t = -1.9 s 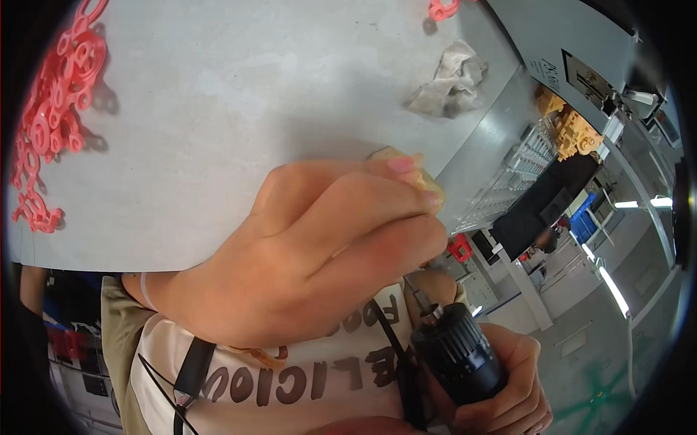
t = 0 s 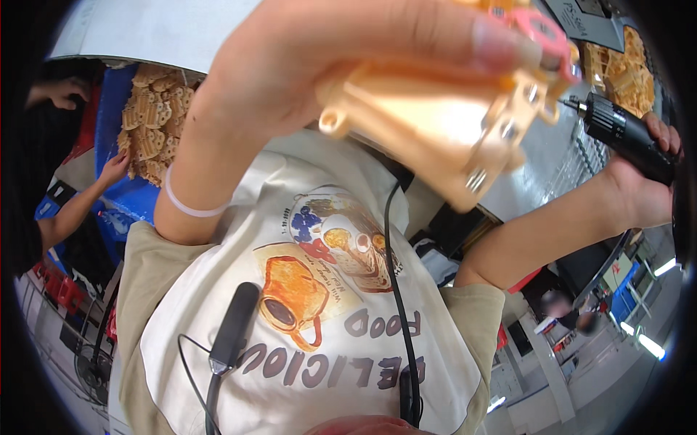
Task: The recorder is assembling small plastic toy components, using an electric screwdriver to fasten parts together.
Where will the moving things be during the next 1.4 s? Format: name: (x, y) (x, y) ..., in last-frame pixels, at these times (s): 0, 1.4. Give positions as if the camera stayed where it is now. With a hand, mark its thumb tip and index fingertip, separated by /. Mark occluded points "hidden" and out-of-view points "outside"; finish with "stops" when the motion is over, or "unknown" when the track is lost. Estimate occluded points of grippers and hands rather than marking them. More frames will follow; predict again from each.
beige toy housing with pink link: (441, 114) (517, 76)
left hand: (516, 90)/(524, 26) (600, 211)/(630, 117)

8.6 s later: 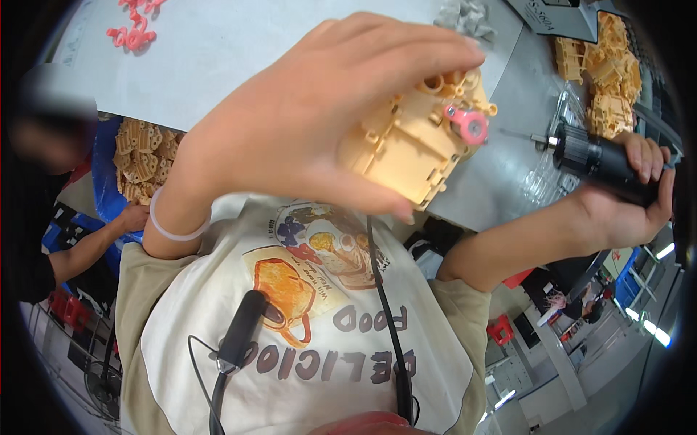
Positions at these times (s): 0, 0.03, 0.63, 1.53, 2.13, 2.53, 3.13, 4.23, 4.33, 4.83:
black electric screwdriver: (604, 163) (603, 166) (609, 179) (605, 172) (603, 180) (597, 173) (598, 183) (605, 187) (606, 188) (591, 174)
crumpled gray-white cloth: (466, 18) (466, 18) (466, 18) (479, 25) (526, 130) (509, 125) (525, 141) (493, 136) (527, 110) (513, 166)
right hand: (671, 191)/(667, 170) (666, 189)/(665, 163) (646, 181)/(646, 153) (650, 181)/(649, 157) (651, 207)/(645, 196) (651, 202)/(646, 193) (646, 211)/(642, 201) (644, 208)/(640, 201) (648, 212)/(643, 204) (647, 215)/(643, 205)

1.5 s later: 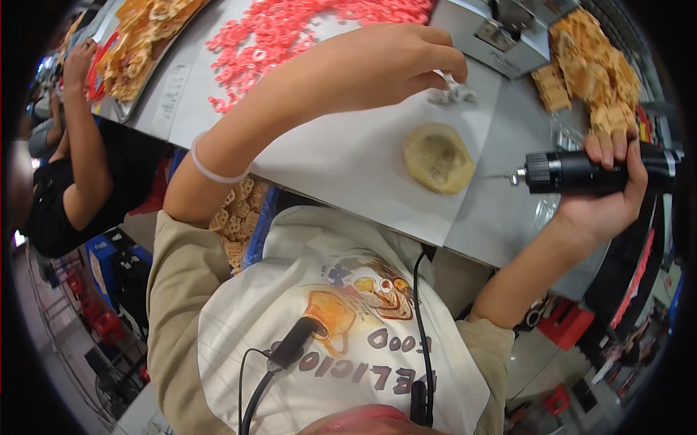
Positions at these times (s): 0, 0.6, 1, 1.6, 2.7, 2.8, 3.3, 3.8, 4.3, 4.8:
black electric screwdriver: (594, 172) (591, 179) (581, 174) (587, 184) (598, 186) (598, 185) (584, 181) (595, 181) (587, 174) (598, 177)
crumpled gray-white cloth: (452, 91) (496, 158) (488, 159) (498, 167) (475, 171) (487, 141) (493, 188) (474, 123) (516, 167) (470, 132)
left hand: (439, 91)/(455, 77) (465, 169)/(480, 153) (457, 154)/(476, 141) (481, 171)/(485, 154) (468, 180)/(468, 163) (478, 151)/(468, 132) (498, 182)/(494, 166) (467, 133)/(459, 106) (509, 182)/(505, 157) (456, 135)/(458, 115)
right hand: (636, 153)/(630, 133) (643, 176)/(637, 172) (640, 171)/(636, 167) (640, 183)/(637, 179) (640, 183)/(636, 181) (643, 184)/(639, 181) (648, 190)/(644, 184) (649, 195)/(646, 188) (648, 180)/(645, 171) (648, 191)/(646, 183)

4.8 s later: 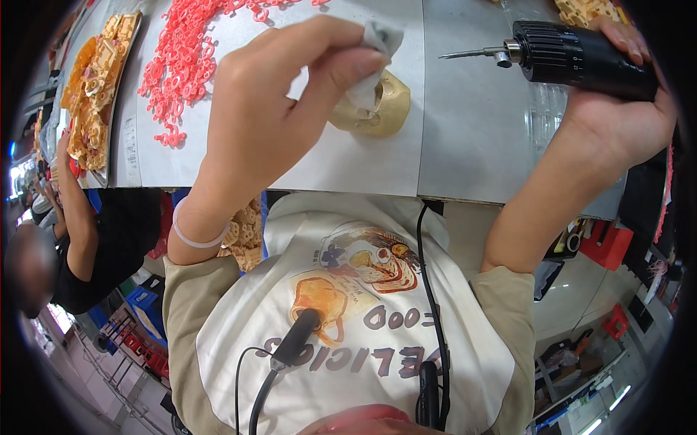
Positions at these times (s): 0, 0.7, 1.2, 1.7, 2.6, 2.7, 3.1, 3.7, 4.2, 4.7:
black electric screwdriver: (588, 60) (578, 60) (566, 65) (573, 58) (566, 56) (567, 56) (578, 57) (583, 63) (577, 55) (576, 57)
crumpled gray-white cloth: (376, 52) (459, 48) (457, 108) (422, 96) (467, 61) (460, 66) (402, 39) (421, 47) (509, 72) (475, 96)
left hand: (366, 63)/(360, 40) (440, 58)/(431, 65) (473, 87)/(436, 129) (418, 70)/(405, 116) (428, 90)/(443, 71) (417, 91)/(429, 77) (371, 58)/(372, 45) (381, 69)/(381, 56) (481, 58)/(513, 21) (392, 104)/(450, 77)

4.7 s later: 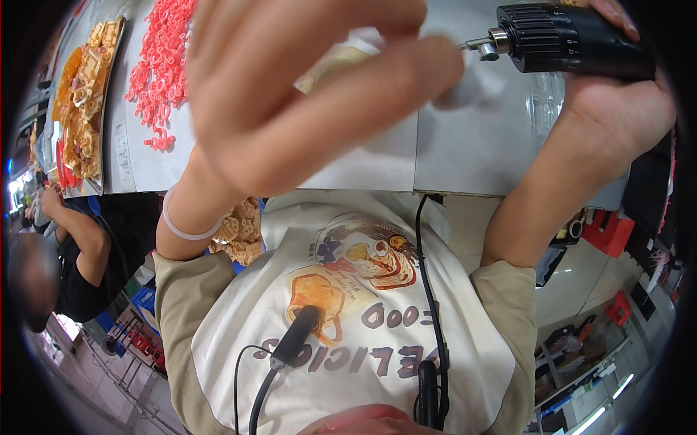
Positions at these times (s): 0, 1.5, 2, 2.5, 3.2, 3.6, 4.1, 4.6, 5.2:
crumpled gray-white cloth: (470, 85) (443, 54) (445, 48) (417, 29) (445, 97) (448, 96) (442, 109) (364, 16) (396, 3)
left hand: (378, 97)/(440, 65) (421, 63)/(402, 47) (439, 64)/(427, 37) (434, 51)/(404, 29) (457, 71)/(428, 81) (430, 64)/(434, 80) (407, 88)/(403, 80) outside outside

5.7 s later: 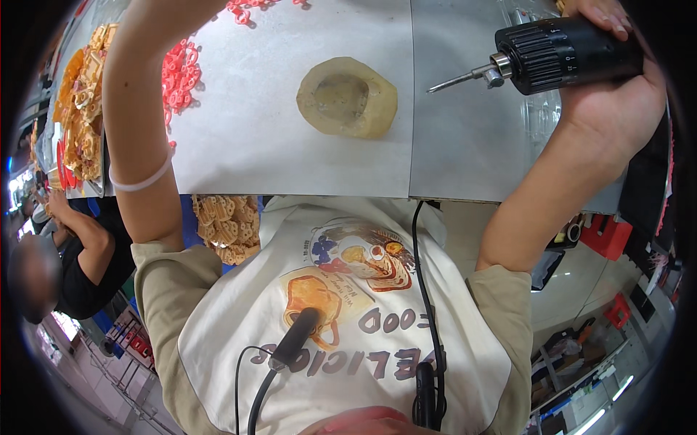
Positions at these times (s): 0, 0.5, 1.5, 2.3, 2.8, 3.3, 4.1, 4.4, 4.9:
black electric screwdriver: (573, 52) (566, 44) (566, 40) (570, 49) (578, 49) (592, 53) (593, 55) (601, 59) (615, 68)
crumpled gray-white cloth: (337, 10) (282, 16) (296, 1) (454, 81) (449, 81) (426, 35) (449, 56) (434, 31) (411, 53)
left hand: outside (266, 16)/outside (281, 2)/outside (435, 93)/(434, 49) (425, 81)/(411, 74) (394, 35)/(391, 36) (406, 78)/(407, 71) (404, 54)/(391, 45) (391, 59)/(386, 65)

